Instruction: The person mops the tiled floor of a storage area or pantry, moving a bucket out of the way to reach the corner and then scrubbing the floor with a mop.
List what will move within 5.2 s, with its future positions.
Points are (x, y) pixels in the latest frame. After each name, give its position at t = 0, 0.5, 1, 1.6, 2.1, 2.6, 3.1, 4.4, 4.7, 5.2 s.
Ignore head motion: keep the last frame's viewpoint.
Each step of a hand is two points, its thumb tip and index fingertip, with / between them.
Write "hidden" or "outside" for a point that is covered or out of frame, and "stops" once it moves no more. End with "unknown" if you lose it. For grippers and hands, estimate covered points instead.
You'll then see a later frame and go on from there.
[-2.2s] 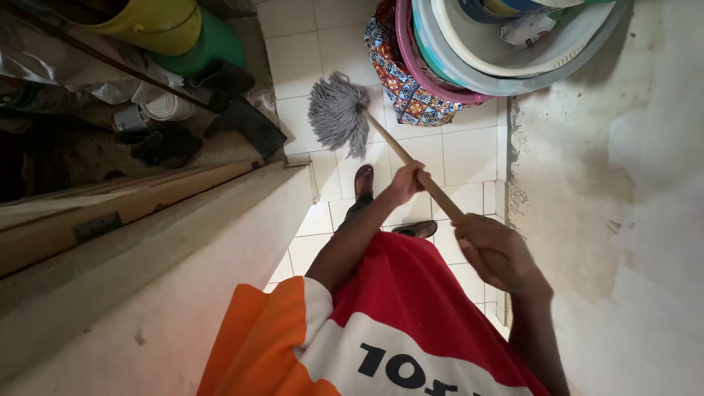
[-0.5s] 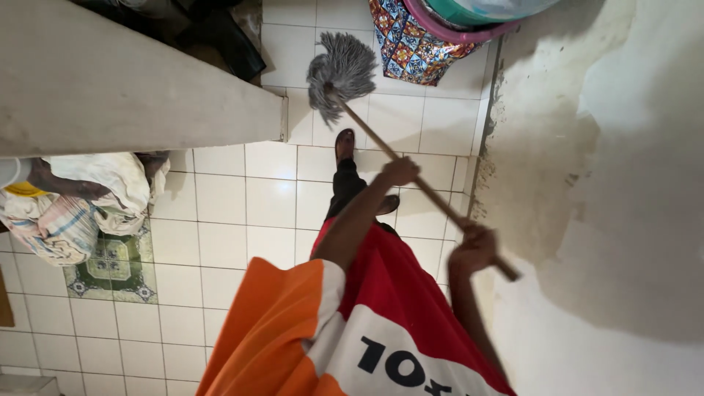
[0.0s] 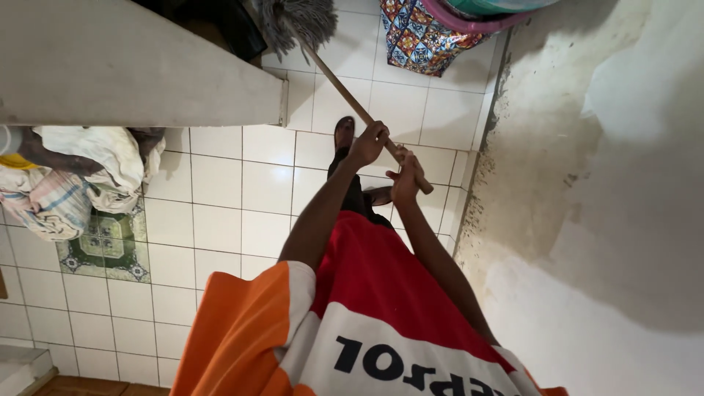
grey string mop with wooden handle: (299, 40) (317, 88) (382, 127) (387, 24) (386, 41) (325, 90) (384, 116) (463, 125) (432, 120) (432, 120)
left hand: (384, 133)/(384, 134) (397, 174)/(399, 171) (424, 178)/(427, 172) (401, 133)/(403, 123) (406, 155)/(404, 156) (393, 176)/(393, 170) (443, 181)/(440, 176) (384, 143)/(386, 136) (392, 129)/(395, 123) (384, 84)/(385, 85)
right hand: (412, 153)/(398, 154) (453, 231)/(437, 230) (480, 249)/(469, 252) (395, 199)/(396, 201) (402, 226)/(404, 236) (442, 231)/(432, 230) (497, 255)/(488, 259) outside (661, 121)/(695, 129) (496, 148)/(494, 138)

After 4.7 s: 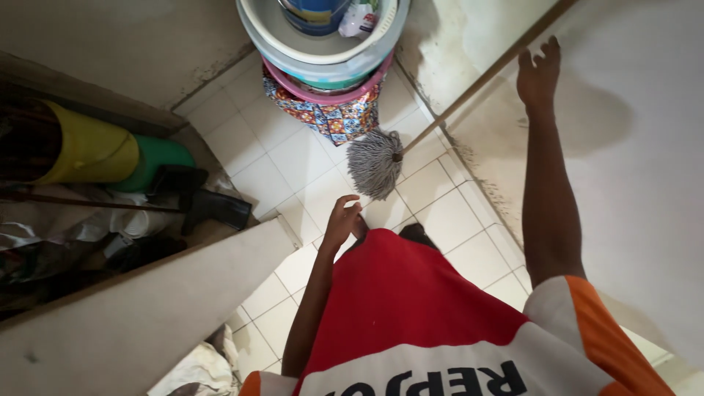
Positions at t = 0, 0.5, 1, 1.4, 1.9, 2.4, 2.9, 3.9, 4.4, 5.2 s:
stack of plastic basins and buckets on a patterned base: (324, 57) (324, 57) (324, 57) (334, 53) (340, 72) (335, 71) (278, 94) (211, 138) (187, 126) (187, 126)
left hand: (358, 205)/(358, 198) (331, 180)/(333, 178) (312, 144)/(315, 145) (303, 105)/(311, 113) (310, 119)/(316, 119) (301, 120)/(304, 120) (242, 165)/(245, 163) (249, 191)/(241, 189) (314, 214)/(316, 212) (384, 119)/(380, 123)
right hand: (525, 50)/(554, 34) (442, 152)/(436, 146) (361, 73)/(361, 42) (328, 83)/(323, 57) (332, 84)/(328, 58) (330, 96)/(334, 69) (253, 137)/(253, 117) (200, 192)/(179, 173) (355, 167)/(339, 155) (504, 52)/(517, 46)

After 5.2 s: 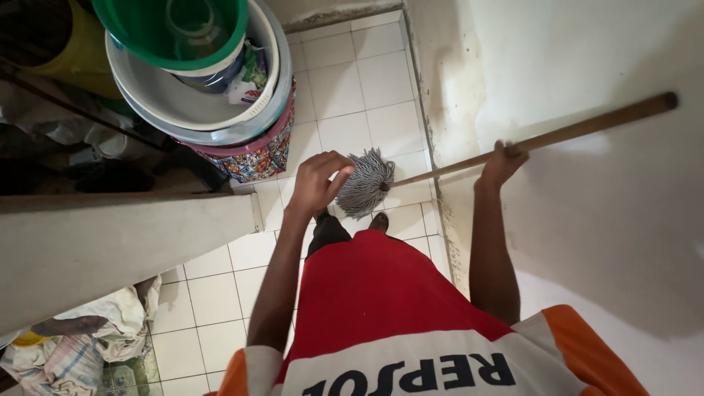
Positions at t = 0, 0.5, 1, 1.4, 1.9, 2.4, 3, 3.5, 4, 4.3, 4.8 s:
grey string mop with wooden handle: (386, 186) (386, 187) (362, 146) (321, 83) (316, 60) (401, 50) (387, 86) (388, 37) (382, 61) (357, 63) (299, 79)
left hand: (354, 165)/(351, 165) (422, 168)/(438, 188) (415, 169)/(416, 173) (374, 137)/(375, 143) (389, 107)/(390, 116) (423, 126)/(419, 137) (406, 135)/(405, 141) (414, 119)/(416, 109) (420, 142)/(416, 138) (416, 121)/(413, 128) (355, 94)/(351, 93)
right hand: (499, 144)/(513, 144) (494, 164)/(486, 175) (480, 212)/(482, 231) (390, 165)/(391, 173) (404, 115)/(403, 112) (411, 134)/(412, 141) (427, 162)/(407, 179) (422, 126)/(416, 136) (468, 196)/(456, 201) (480, 180)/(469, 181) (401, 95)/(395, 102)

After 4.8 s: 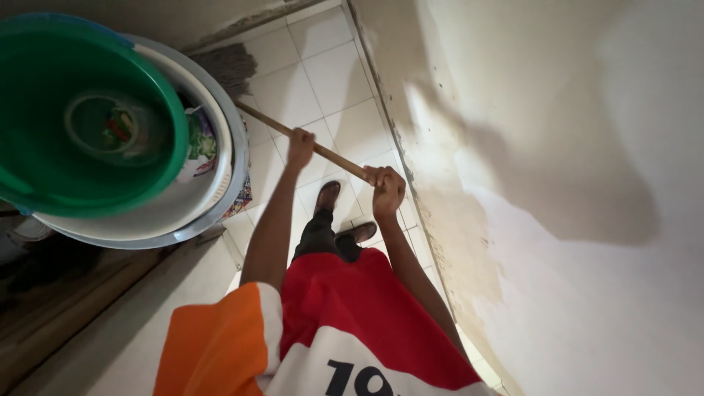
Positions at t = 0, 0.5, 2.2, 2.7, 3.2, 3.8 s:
grey string mop with wooden handle: (235, 99) (277, 70) (295, 84) (224, 96) (229, 85) (338, 60)
left hand: (317, 137)/(311, 135) (372, 135)/(370, 123) (379, 181)/(376, 176) (332, 142)/(328, 139) (377, 123)/(368, 117) (416, 139)/(414, 139)
right hand: (384, 176)/(378, 185) (440, 188)/(435, 202) (465, 269)/(455, 274) (413, 162)/(401, 166) (454, 160)/(442, 171) (480, 230)/(474, 249)

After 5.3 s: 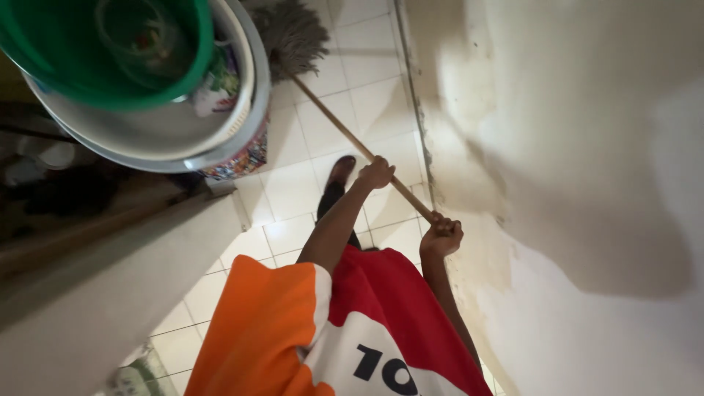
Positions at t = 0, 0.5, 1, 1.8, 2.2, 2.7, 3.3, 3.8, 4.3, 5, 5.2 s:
grey string mop with wooden handle: (286, 68) (317, 198) (357, 184) (356, 101) (399, 164) (412, 98) (439, 111) (427, 188) (359, 140) (321, 117) (320, 152)
left hand: (392, 174)/(388, 169) (409, 248)/(407, 243) (394, 232)/(396, 222) (395, 213)/(397, 206) (409, 232)/(417, 223) (392, 184)/(395, 171) (428, 230)/(437, 216) (456, 255)/(449, 260) (406, 236)/(404, 229) (402, 209)/(401, 207) (419, 239)/(414, 233)
right hand: (460, 226)/(450, 232) (486, 349)/(479, 358) (431, 359)/(437, 363) (411, 292)/(413, 299) (467, 365)/(463, 373) (385, 276)/(393, 279) (434, 305)/(435, 303) (541, 394)/outside (482, 349)/(459, 330) (419, 238)/(413, 228) (439, 278)/(434, 268)

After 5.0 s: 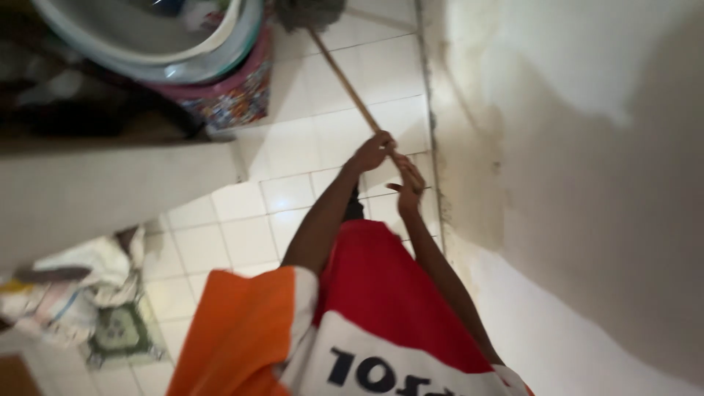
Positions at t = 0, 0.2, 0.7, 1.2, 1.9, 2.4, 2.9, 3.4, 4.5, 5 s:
grey string mop with wooden handle: (308, 24) (306, 66) (308, 185) (284, 205) (324, 180) (373, 77) (400, 52) (420, 133) (299, 171) (396, 117)
left hand: (392, 145)/(391, 145) (408, 182)/(405, 178) (435, 244)/(429, 244) (387, 231)/(385, 225) (405, 210)/(403, 202) (390, 150)/(391, 142) (448, 181)/(448, 171) (464, 222)/(465, 218) (387, 214)/(386, 211) (417, 183)/(417, 175)
right hand: (404, 167)/(399, 158) (423, 216)/(420, 207) (478, 304)/(471, 295) (437, 282)/(429, 280) (471, 297)/(463, 289) (385, 256)/(381, 253) (441, 233)/(438, 232) (532, 333)/(521, 329) (464, 274)/(459, 275) (443, 293)/(442, 294)

